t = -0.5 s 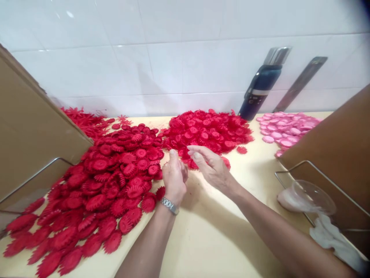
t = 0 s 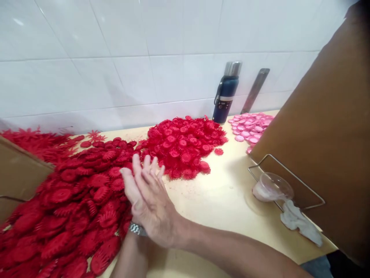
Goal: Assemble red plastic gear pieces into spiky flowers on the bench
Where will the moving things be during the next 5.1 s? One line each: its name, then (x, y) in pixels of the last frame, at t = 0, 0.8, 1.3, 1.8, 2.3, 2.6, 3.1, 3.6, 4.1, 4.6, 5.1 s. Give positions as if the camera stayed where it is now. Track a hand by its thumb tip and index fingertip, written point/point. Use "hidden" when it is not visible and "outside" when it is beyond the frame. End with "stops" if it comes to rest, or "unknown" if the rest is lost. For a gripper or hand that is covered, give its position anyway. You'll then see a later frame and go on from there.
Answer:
stack of red spiky flower pieces: hidden (170, 177) (166, 195) (167, 206) (173, 199) (171, 201) (176, 197) (176, 198) (174, 198) (171, 195) (177, 195)
left hand: (128, 172)/(142, 155) (168, 166)/(170, 160) (175, 189)/(174, 187) (170, 186)/(173, 201) (180, 194)/(179, 195) (178, 194)/(176, 202) (172, 187)/(180, 198) (177, 191)/(182, 196) (179, 193)/(179, 199) (170, 187)/(174, 196) (181, 196)/(183, 197)

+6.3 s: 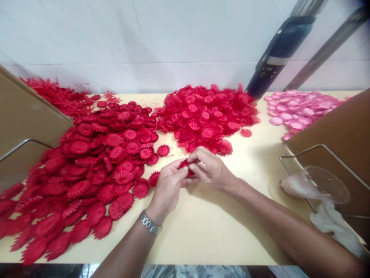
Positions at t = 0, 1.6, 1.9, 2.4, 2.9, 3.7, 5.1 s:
stack of red spiky flower pieces: (187, 168) hidden hidden hidden hidden hidden (194, 176)
left hand: (194, 169)/(197, 161) (170, 146)/(191, 137) (154, 138)/(172, 123) (143, 134)/(161, 123) (162, 140)/(188, 124) (185, 150)/(209, 138) (189, 169)/(198, 164)
right hand: (191, 166)/(191, 167) (175, 140)/(169, 131) (172, 143)/(166, 128) (174, 161)/(168, 134) (182, 149)/(184, 121) (202, 150)/(197, 126) (239, 192)/(236, 168)

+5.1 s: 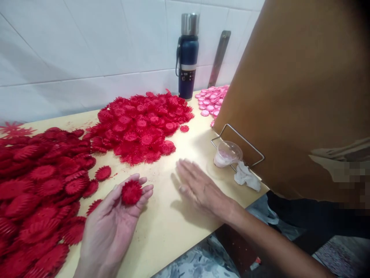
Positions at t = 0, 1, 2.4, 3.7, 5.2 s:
stack of red spiky flower pieces: (132, 192) hidden (103, 210) (108, 190) (112, 190)
right hand: (180, 187)/(178, 166) (138, 230)/(134, 201) (123, 230)/(101, 214) (144, 135)/(142, 125) (114, 173)/(113, 177)

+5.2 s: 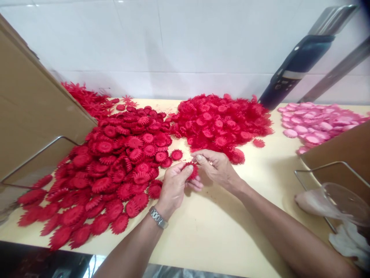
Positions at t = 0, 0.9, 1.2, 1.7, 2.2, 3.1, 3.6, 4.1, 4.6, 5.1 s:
left hand: (196, 165)/(195, 170) (200, 165)/(201, 173) (201, 168)/(201, 174) (198, 166)/(202, 169) (198, 167)/(199, 166) (195, 165)/(196, 166) (199, 170)/(201, 163) (196, 165)/(193, 163) (188, 159)/(190, 174) (203, 172)/(200, 172)
right hand: (197, 158)/(192, 159) (200, 162)/(197, 167) (226, 138)/(221, 137) (193, 168)/(191, 169) (195, 162)/(192, 163) (196, 164)/(199, 164) (197, 164)/(196, 170) (197, 160)/(194, 165) (190, 175)/(193, 172) (215, 146)/(213, 150)

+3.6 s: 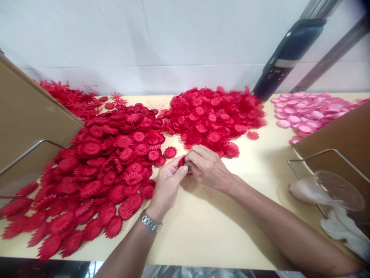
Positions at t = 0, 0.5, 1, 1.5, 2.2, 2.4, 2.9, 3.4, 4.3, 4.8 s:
stack of red spiky flower pieces: (183, 163) (181, 165) (182, 172) (188, 173) (183, 176) (186, 178) (187, 172) (190, 173) (186, 173) (194, 171)
left hand: (192, 167)/(195, 160) (189, 162)/(187, 160) (181, 156)/(183, 172) (197, 169)/(194, 169) (182, 157)/(186, 176) (186, 161)/(189, 176) (183, 158)/(197, 165) (196, 170)/(195, 175) (186, 160)/(184, 174) (204, 171)/(197, 175)
right hand: (190, 161)/(190, 167) (189, 157)/(187, 163) (183, 173)/(187, 170) (208, 141)/(206, 145) (187, 169)/(191, 172) (189, 166)/(186, 163) (189, 162)/(195, 165) (226, 126)/(222, 123) (186, 165)/(189, 167) (310, 176)/(311, 166)

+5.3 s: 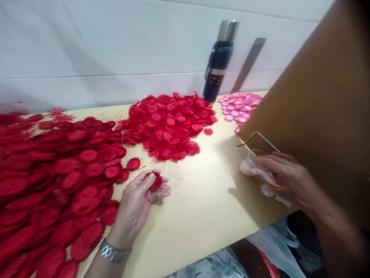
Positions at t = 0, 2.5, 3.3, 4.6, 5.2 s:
stack of red spiky flower pieces: (154, 181) hidden (144, 176) (146, 175) (146, 178)
right hand: (257, 169)/(255, 168) (92, 182)/(95, 154) (147, 172)/(146, 172) (147, 174)/(147, 175) (148, 170)/(150, 176)

